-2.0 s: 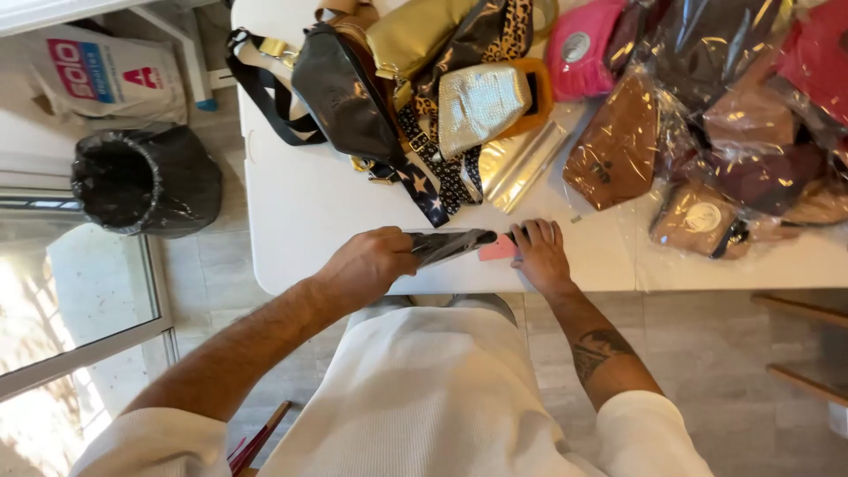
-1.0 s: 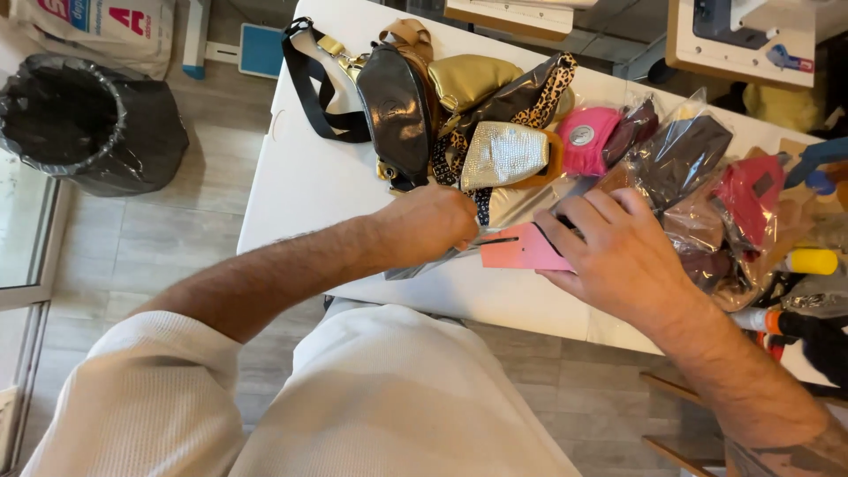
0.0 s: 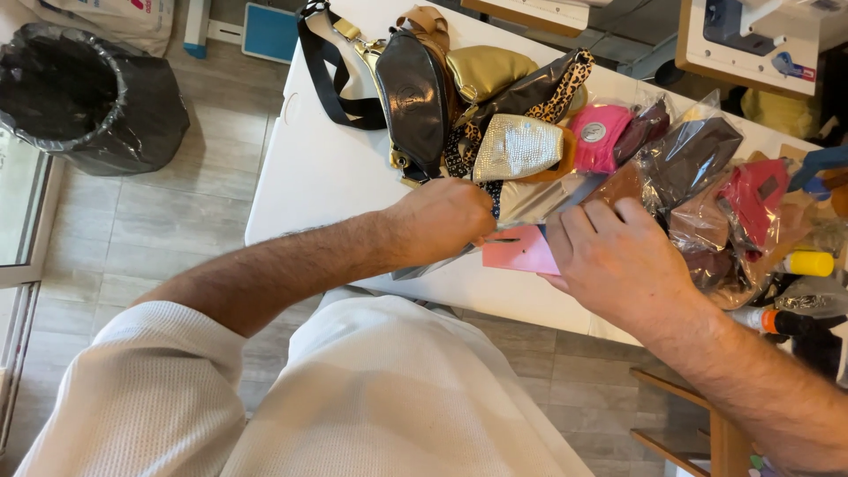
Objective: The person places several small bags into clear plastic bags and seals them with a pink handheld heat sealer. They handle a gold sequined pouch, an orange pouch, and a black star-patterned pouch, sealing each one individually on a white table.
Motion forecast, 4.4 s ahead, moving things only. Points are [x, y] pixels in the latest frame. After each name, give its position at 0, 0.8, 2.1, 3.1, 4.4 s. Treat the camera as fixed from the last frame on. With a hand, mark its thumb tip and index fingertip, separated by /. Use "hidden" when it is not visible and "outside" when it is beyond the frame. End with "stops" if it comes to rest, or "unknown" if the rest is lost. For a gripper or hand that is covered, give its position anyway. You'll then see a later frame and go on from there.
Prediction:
pink handheld sealer: [523, 250] [485, 314] [517, 406] [475, 353] [520, 292]
black pouch in clear plastic: [457, 254] [485, 233] [760, 198] stops
left hand: [482, 243]/[473, 233] [456, 232]/[441, 238] [686, 199]/[718, 200] [418, 120]/[380, 107] [475, 188]/[467, 179]
right hand: [554, 272]/[565, 225] [496, 330]/[514, 298] [550, 418]/[558, 408] [484, 355]/[495, 339] [513, 228]/[524, 237]

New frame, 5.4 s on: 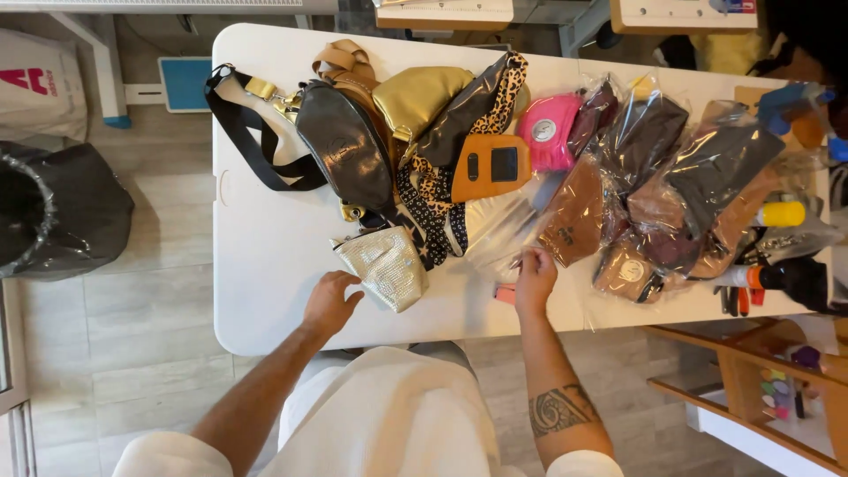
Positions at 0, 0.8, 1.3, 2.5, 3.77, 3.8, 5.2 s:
clear plastic bag: [510, 252] [565, 277] [525, 237] [451, 265] [409, 275] [407, 274] [456, 254]
left hand: [360, 293]/[359, 282] [555, 282]/[568, 267] [526, 252]/[519, 236] [400, 276]/[398, 261] [368, 266]/[378, 267] [359, 266]/[370, 267] [479, 271]/[479, 273]
right hand: [526, 253]/[520, 253] [589, 244]/[584, 235] [554, 231]/[546, 218] [533, 264]/[515, 262] [451, 255]/[441, 222] [444, 257]/[437, 226] [475, 294]/[475, 295]

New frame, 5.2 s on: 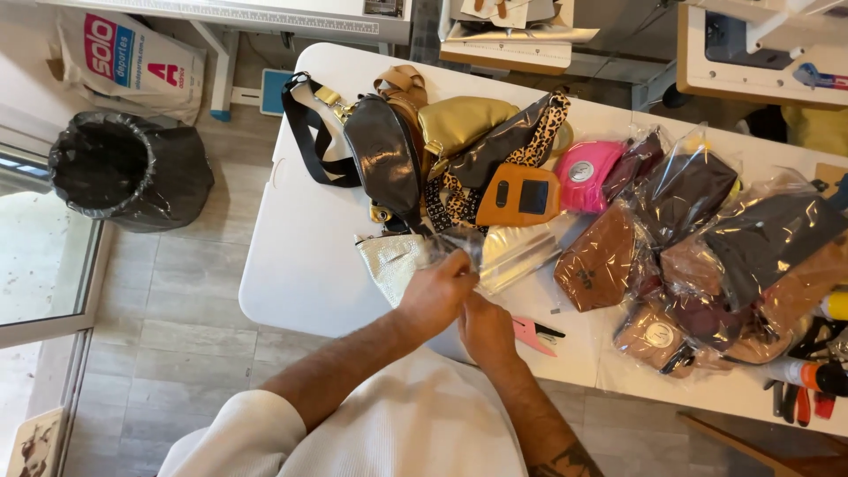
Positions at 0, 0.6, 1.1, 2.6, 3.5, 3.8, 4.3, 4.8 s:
gold sequined pouch: [395, 264] [395, 264] [395, 264] [401, 272] [472, 357] [475, 365] [442, 352] [426, 344]
clear plastic bag: [453, 262] [492, 294] [491, 305] [321, 262] [320, 259] [320, 259] [333, 260] [344, 269]
left hand: [469, 281]/[469, 283] [508, 385]/[507, 386] [415, 257]/[417, 250] [273, 241]/[255, 235] [441, 361]/[457, 330] [360, 327]/[345, 305] [375, 311]/[372, 307] [388, 315]/[394, 311]
right hand: [465, 306]/[465, 307] [508, 244]/[496, 224] [525, 267]/[481, 227] [412, 250]/[425, 229] [499, 342]/[487, 318] [497, 345]/[487, 335] [464, 336]/[460, 320] [447, 334]/[444, 316]

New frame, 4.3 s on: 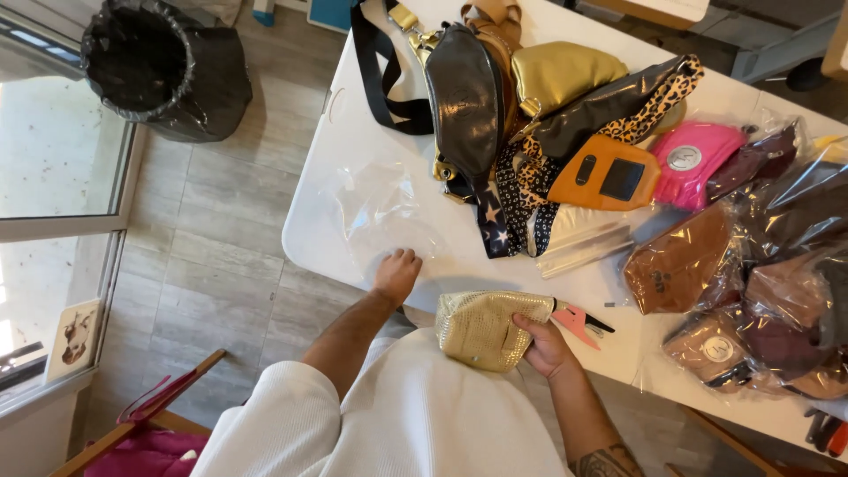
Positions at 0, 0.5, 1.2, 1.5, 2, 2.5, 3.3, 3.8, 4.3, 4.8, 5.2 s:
gold sequined pouch: [488, 329] [473, 317] [482, 287] [480, 275] [471, 259] [455, 305] [497, 341] [514, 325] [529, 335] [537, 308] [550, 316]
clear plastic bag: [387, 215] [402, 230] [414, 225] [426, 204] [419, 195] [446, 245] [521, 296] [540, 301] [554, 334] [564, 317] [575, 324]
left hand: [417, 269]/[414, 265] [433, 278]/[440, 276] [437, 258]/[447, 251] [453, 259]/[460, 250] [441, 233]/[388, 219] [427, 271]/[448, 262] [490, 315]/[476, 274] [480, 290]/[476, 287] [469, 295]/[465, 303] [475, 291]/[483, 286] [506, 310]/[521, 304]
right hand: [514, 317]/[511, 298] [496, 312]/[494, 291] [498, 287]/[502, 284] [493, 282]/[492, 278] [490, 271]/[486, 265] [447, 360]/[453, 333] [523, 337]/[531, 319] [537, 330]/[545, 319] [572, 357]/[572, 337] [586, 339]/[587, 328] [595, 335]/[603, 330]

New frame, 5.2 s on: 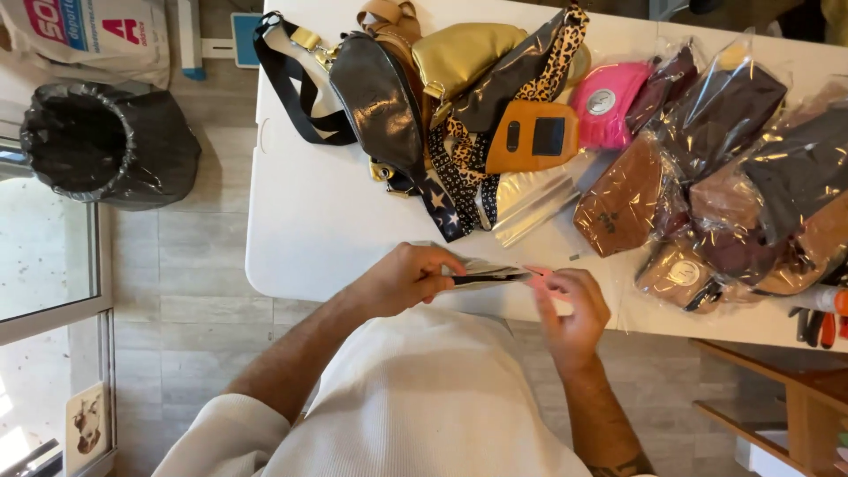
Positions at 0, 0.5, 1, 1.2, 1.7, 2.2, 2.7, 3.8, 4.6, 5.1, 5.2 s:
pink handheld sealer: [543, 277] [543, 277] [543, 277] [543, 277] [543, 277] [543, 277] [543, 277] [545, 283] [462, 288] [442, 289] [447, 286]
gold sequined pouch: [480, 274] [407, 283] [362, 284] [370, 262] [420, 296] [413, 288] [395, 300] [456, 270] [286, 293] [272, 287] [273, 285]
clear plastic bag: [480, 270] [404, 273] [365, 277] [372, 256] [423, 290] [433, 267] [397, 294] [464, 267] [282, 295] [267, 290] [268, 288]
left hand: [447, 281]/[461, 273] [399, 272]/[409, 271] [397, 265]/[393, 260] [400, 246]/[400, 254] [416, 260]/[427, 255] [409, 264]/[419, 245] [415, 298]/[412, 278] [431, 257]/[423, 263] [428, 265]/[417, 278] stops
right hand: [534, 285]/[543, 279] [416, 322]/[423, 258] [422, 272]/[429, 270] [434, 266]/[434, 271] [463, 276]/[459, 268] [420, 278]/[417, 263] [422, 284]/[424, 287] [537, 294]/[537, 274] [496, 297]/[478, 258] [474, 298]/[465, 257] [478, 299]/[469, 255]

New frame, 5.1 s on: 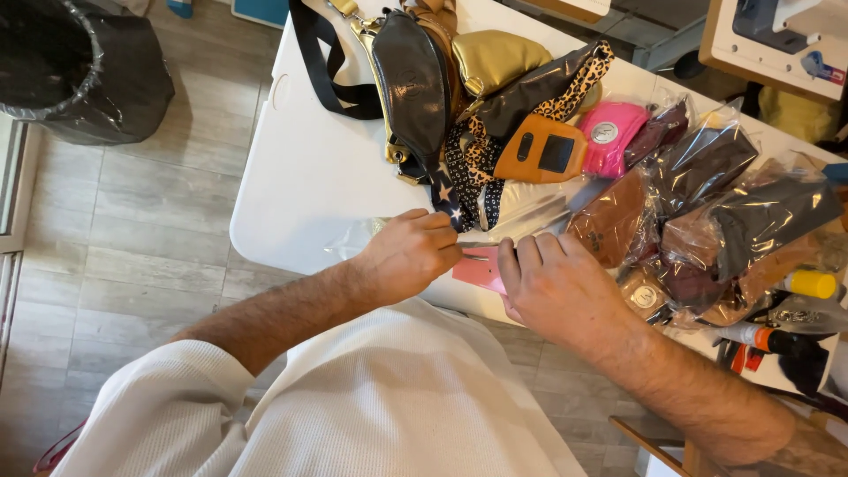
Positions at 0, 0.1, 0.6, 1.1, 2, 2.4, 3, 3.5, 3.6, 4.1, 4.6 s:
pink handheld sealer: [485, 270] [487, 269] [522, 270] [482, 280] [496, 255] [492, 266] stops
gold sequined pouch: [374, 235] [375, 233] [473, 248] [518, 219] [636, 216] [602, 209] stops
clear plastic bag: [367, 237] [369, 235] [473, 248] [523, 218] [635, 220] [601, 213] stops
clear plastic bag: hidden hidden hidden hidden hidden hidden [507, 206] [508, 202] [518, 198] [492, 260] [432, 290]
left hand: [457, 247]/[445, 259] [458, 247]/[446, 258] [464, 240]/[447, 251] [481, 229]/[470, 237] [525, 287]/[528, 284] [486, 210]/[491, 187] [496, 241]/[499, 232] [498, 236]/[501, 227] [511, 231]/[507, 223] [475, 213]/[477, 215] [405, 270]/[403, 233]
right hand: [509, 284]/[509, 243] [509, 286]/[510, 242] [536, 288]/[548, 243] [473, 294]/[498, 277] [615, 248]/[623, 253] [588, 279]/[604, 283] [519, 264]/[520, 257] [508, 301]/[507, 295] [505, 306]/[504, 300] [541, 284]/[533, 248] [430, 274]/[438, 280]

